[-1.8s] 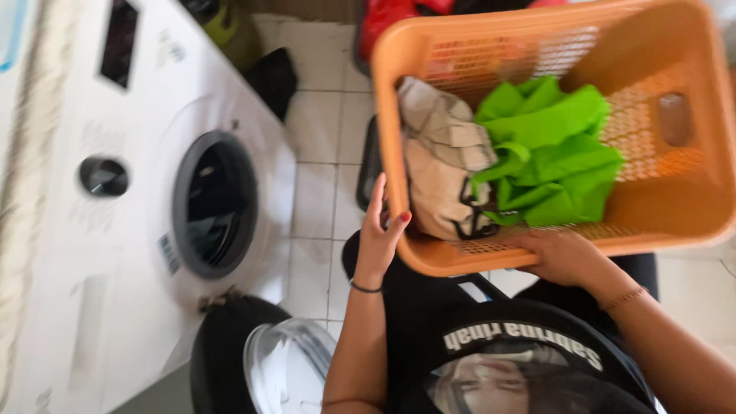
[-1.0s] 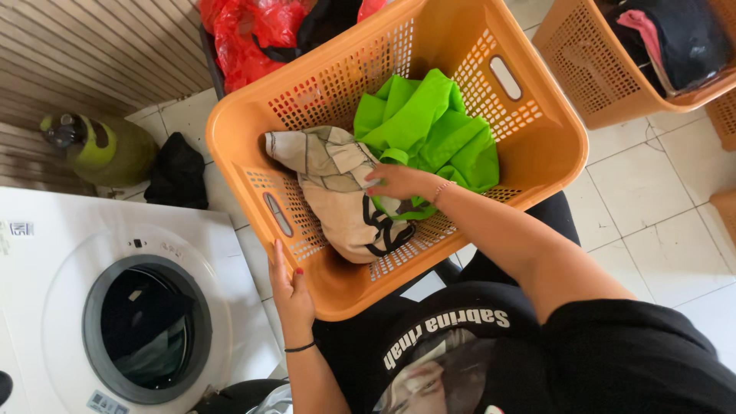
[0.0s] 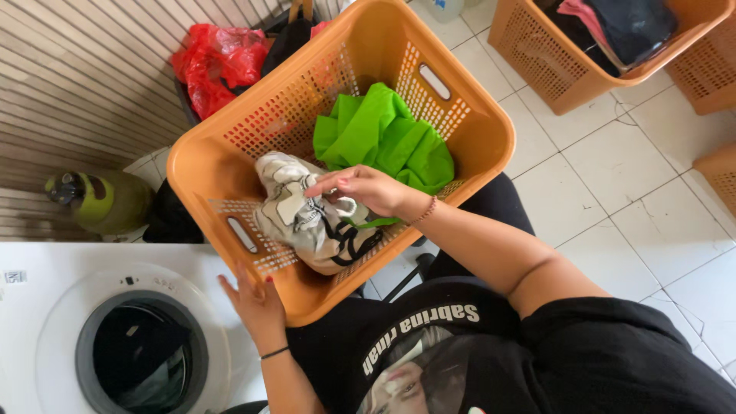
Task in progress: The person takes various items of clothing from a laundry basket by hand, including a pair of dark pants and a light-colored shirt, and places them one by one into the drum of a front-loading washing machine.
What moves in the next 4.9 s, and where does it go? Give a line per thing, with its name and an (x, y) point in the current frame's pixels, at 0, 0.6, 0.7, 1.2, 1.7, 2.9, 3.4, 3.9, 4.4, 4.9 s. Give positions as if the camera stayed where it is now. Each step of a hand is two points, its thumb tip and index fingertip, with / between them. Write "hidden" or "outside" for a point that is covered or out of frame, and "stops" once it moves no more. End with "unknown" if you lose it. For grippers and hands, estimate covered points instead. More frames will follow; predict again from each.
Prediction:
off-white shorts with dark stitching: (301, 207) (328, 228) (329, 234) (341, 251) (335, 242) (344, 241) (346, 243) (350, 245) (358, 246) (347, 228)
left hand: (270, 282)/(239, 260) (316, 265)/(300, 249) (310, 265)/(289, 249) (326, 262)/(298, 244) (295, 264)/(279, 231) (277, 268)/(266, 259) (301, 271)/(318, 243) (321, 285)/(315, 258) (349, 316)/(319, 242) (351, 267)/(349, 256)
right hand: (338, 186)/(313, 196) (359, 308)/(322, 269) (355, 290)/(324, 252) (368, 235)/(351, 222) (378, 222)/(364, 214) (376, 204)/(374, 198) (367, 294)/(352, 293) (363, 298)/(347, 283) (373, 247)/(361, 228) (371, 235)/(380, 173)

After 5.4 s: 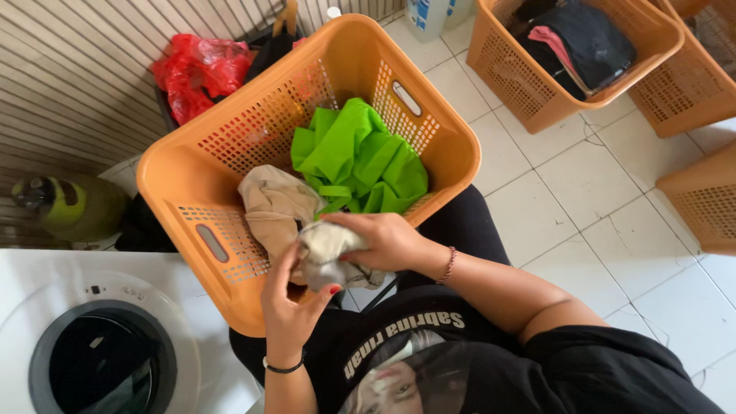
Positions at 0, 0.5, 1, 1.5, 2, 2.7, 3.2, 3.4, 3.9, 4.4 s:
off-white shorts with dark stitching: (333, 253) (288, 266) (219, 334) (131, 398) stops
cream top with black trim: (276, 207) (276, 207) (276, 207) (276, 207) (299, 236) (308, 234) (342, 212) (329, 203) (297, 224) (307, 229)
left hand: (341, 285)/(302, 253) (292, 285)/(272, 266) (218, 339)/(224, 333) (152, 336)/(155, 315) (291, 292)/(270, 273) (296, 291)/(263, 270) (335, 265)/(324, 238) (280, 263)/(285, 254) (243, 244)/(254, 227) (266, 235)/(257, 208)
right hand: (348, 263)/(323, 218) (362, 248)/(343, 213) (365, 246)/(351, 228) (349, 289)/(340, 276) (340, 276)/(336, 265) (316, 241)/(304, 239) (415, 189)/(329, 157) (442, 161)/(377, 121) (351, 239)/(344, 193) (352, 248)/(343, 254)

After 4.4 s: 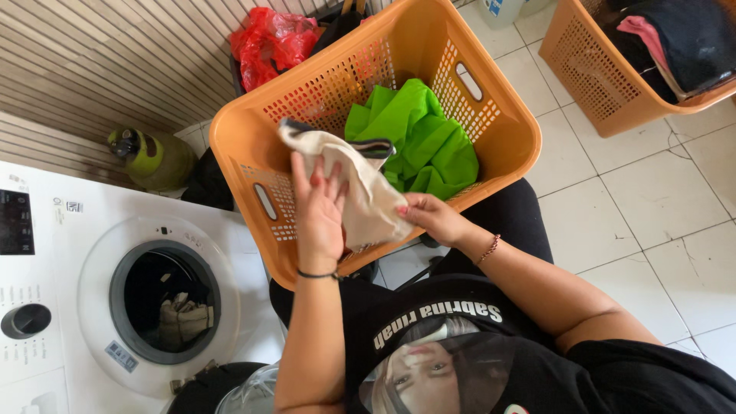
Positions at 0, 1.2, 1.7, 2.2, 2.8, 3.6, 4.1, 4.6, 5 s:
cream top with black trim: (357, 190) (388, 198) (354, 190) (377, 172) (371, 188) (352, 229) (368, 248) (386, 170) (371, 230)
left hand: (322, 183)/(316, 158) (374, 219)/(373, 208) (240, 215)/(238, 209) (254, 218)/(246, 212) (279, 218)/(268, 209) (328, 261)/(327, 245) (339, 308)/(356, 289) (373, 247)/(325, 203) (388, 248)/(337, 207)
right hand: (399, 211)/(388, 217) (405, 196)/(400, 191) (454, 148)/(444, 136) (488, 122)/(472, 105) (461, 144)/(444, 134) (382, 234)/(369, 215) (390, 241)/(390, 233) (421, 179)/(430, 173) (426, 208)/(425, 201)

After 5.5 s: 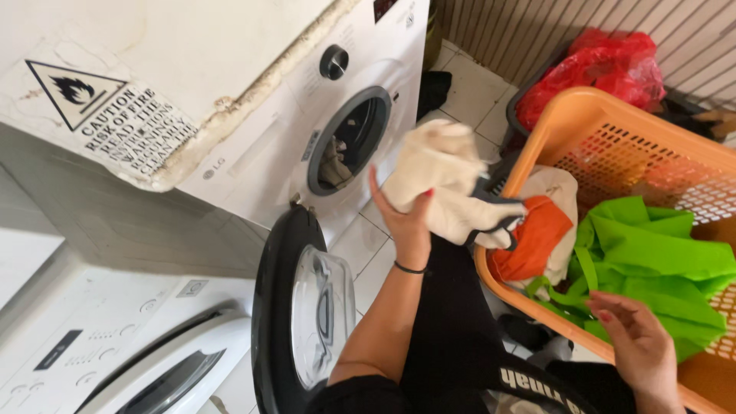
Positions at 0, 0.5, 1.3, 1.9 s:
cream top with black trim: (446, 184) (415, 216) (349, 161) (349, 161)
left hand: (431, 195)/(382, 170) (401, 216)/(396, 215) (494, 218)/(492, 191) (512, 261)/(544, 237)
right hand: (604, 314)/(601, 297) (541, 313)/(535, 302) (533, 316)/(527, 310) (523, 289)/(508, 266)

